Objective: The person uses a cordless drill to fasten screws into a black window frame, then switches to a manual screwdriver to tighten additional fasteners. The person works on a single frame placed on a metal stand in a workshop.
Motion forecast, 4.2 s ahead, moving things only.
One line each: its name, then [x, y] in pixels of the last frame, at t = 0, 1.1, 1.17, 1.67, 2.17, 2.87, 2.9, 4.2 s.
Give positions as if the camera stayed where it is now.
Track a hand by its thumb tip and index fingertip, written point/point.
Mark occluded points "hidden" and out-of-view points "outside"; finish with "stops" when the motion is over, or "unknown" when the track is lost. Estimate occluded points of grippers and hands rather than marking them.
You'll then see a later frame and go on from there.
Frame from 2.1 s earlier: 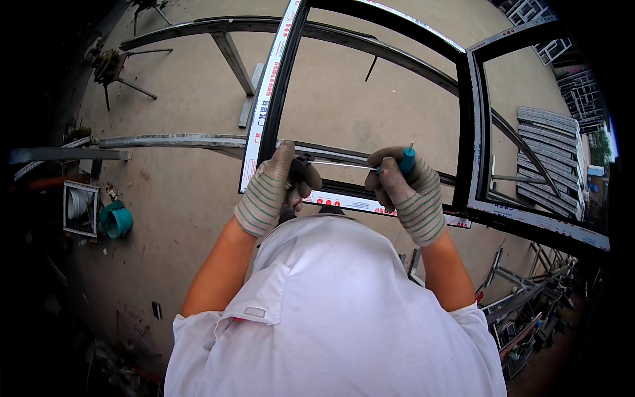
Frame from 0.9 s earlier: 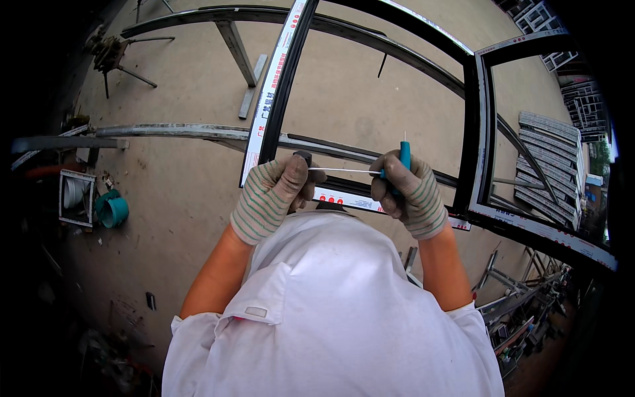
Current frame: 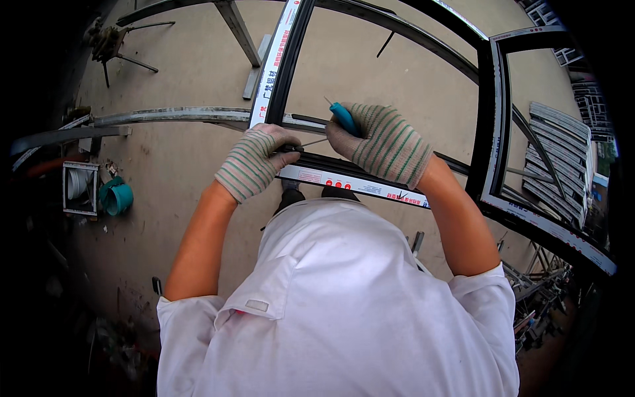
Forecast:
teal T-handle hex key: [339, 125] [280, 114] [279, 113] [276, 109] [273, 113] [280, 116] [281, 116] [286, 124]
small black window fitting: [290, 150] [278, 156] [278, 155] [276, 157] hidden hidden hidden hidden
left hand: [291, 155]/[296, 144] [271, 182]/[273, 141] [271, 182]/[272, 139] [273, 181]/[273, 145] [273, 177]/[277, 153] [275, 179]/[283, 154] [275, 179]/[283, 154] [281, 176]/[284, 153]
right hand: [332, 129]/[343, 137] [266, 115]/[280, 134] [266, 114]/[281, 133] [262, 111]/[277, 130] [260, 111]/[271, 132] [267, 119]/[273, 130] [268, 120]/[275, 130] [273, 129]/[278, 134]

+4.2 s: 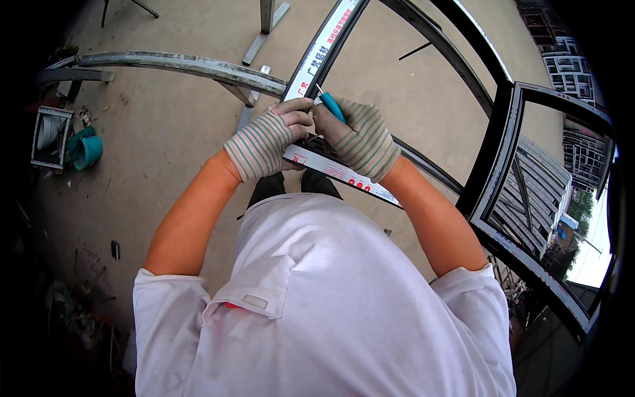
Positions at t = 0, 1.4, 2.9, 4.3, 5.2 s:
teal T-handle hex key: [333, 112] [331, 121] [317, 125] [327, 123] [332, 122]
left hand: [297, 161]/[308, 137] [313, 143]/[307, 140] [312, 139]/[304, 136] stops
right hand: [320, 113]/[317, 119] [331, 136]/[346, 107] [311, 104]/[346, 107] [313, 101]/[339, 122] [342, 136]/[331, 96]

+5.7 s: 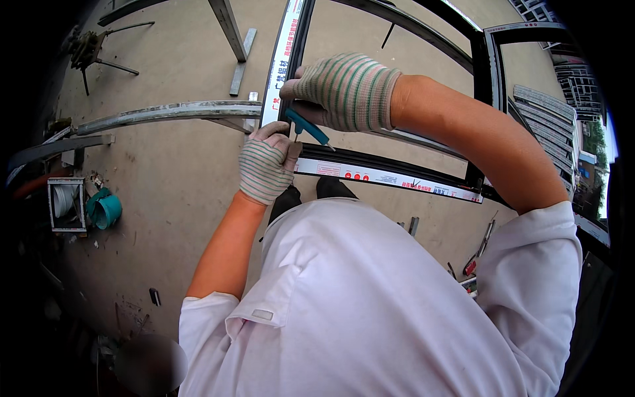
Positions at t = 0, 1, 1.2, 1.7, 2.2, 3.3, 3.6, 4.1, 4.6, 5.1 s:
teal T-handle hex key: [300, 123] [304, 124] [302, 129] [304, 128] [295, 112] [296, 123] [297, 118] [301, 132] [303, 127] [298, 136]
left hand: [297, 143]/[291, 146] [301, 143]/[292, 146] [297, 142]/[290, 145] [300, 145]/[290, 147] [302, 151]/[294, 150] [285, 152]/[282, 135] [217, 166]/[223, 160] [230, 211]/[236, 213] [273, 124]/[275, 115] [288, 139]/[290, 135]
right hand: [301, 109]/[296, 98] [309, 130]/[312, 105] [276, 114]/[317, 116] [316, 108]/[299, 108] [293, 126]/[322, 119] [299, 136]/[321, 115] [283, 126]/[325, 119] [289, 110]/[323, 125] [286, 106]/[317, 123] [297, 105]/[307, 115]

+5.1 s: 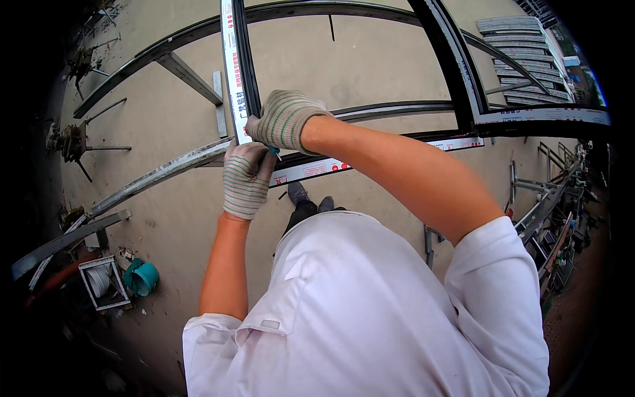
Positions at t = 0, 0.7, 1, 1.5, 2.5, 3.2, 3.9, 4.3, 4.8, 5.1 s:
teal T-handle hex key: [273, 151] [209, 69] [375, 112] [381, 296] [319, 370] [268, 371] outside outside outside outside
left hand: [270, 157]/[269, 153] [266, 159]/[266, 158] [270, 161]/[272, 163] [268, 152]/[266, 153] [353, 266]/[350, 262] outside outside outside outside outside
right hand: [259, 125]/[274, 129] [226, 85]/[228, 87] [369, 111]/[368, 99] [382, 290]/[384, 293] [320, 368]/[318, 370] [272, 371]/[270, 371] outside outside outside outside

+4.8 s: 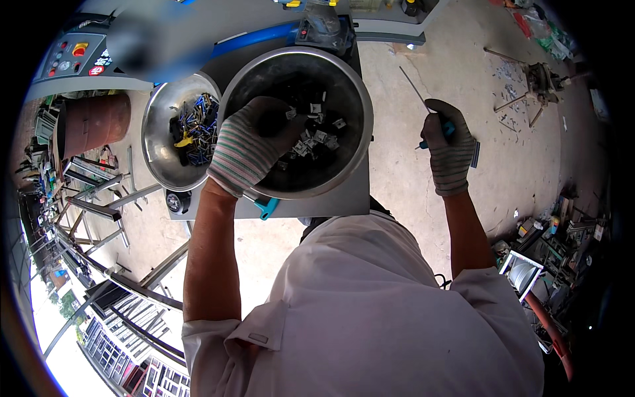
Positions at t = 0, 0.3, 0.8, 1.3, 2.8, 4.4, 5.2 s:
teal T-handle hex key: [442, 123] [433, 126] [254, 228] [249, 327] outside outside outside
small silver metal fitting: [292, 113] [238, 134] [213, 226] hidden hidden outside outside
left hand: [298, 125]/[289, 110] [230, 145]/[238, 123] [203, 236]/[207, 206] [237, 330]/[242, 318] outside outside outside
right hand: [429, 117]/[426, 105] [416, 118]/[416, 94] [239, 225]/[216, 217] [251, 331]/[240, 325] outside outside outside

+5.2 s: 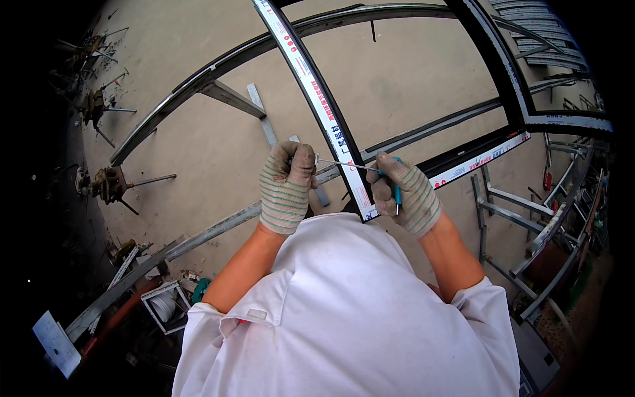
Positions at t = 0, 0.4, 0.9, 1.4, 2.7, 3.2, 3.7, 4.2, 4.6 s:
teal T-handle hex key: [384, 173] [405, 174] [392, 176] [392, 174] [409, 142] [417, 133] [418, 134] [417, 132] [404, 132]
small silver metal fitting: [316, 160] [328, 162] [351, 173] [360, 171] hidden [359, 166] [362, 167] [363, 173] [370, 158]
left hand: [307, 147]/[310, 156] [322, 145]/[325, 162] [346, 150]/[347, 177] [362, 166]/[350, 179] [354, 154]/[355, 168] [355, 150]/[364, 173] [359, 144]/[369, 176] [361, 153]/[364, 179] [362, 157]/[359, 159]
right hand: [383, 153]/[378, 179] [383, 168]/[383, 177] [399, 180]/[396, 172] [401, 176]/[399, 172] [390, 150]/[384, 157] [392, 140]/[382, 147] [394, 141]/[383, 147] [396, 145]/[380, 147] [382, 148]/[374, 147]

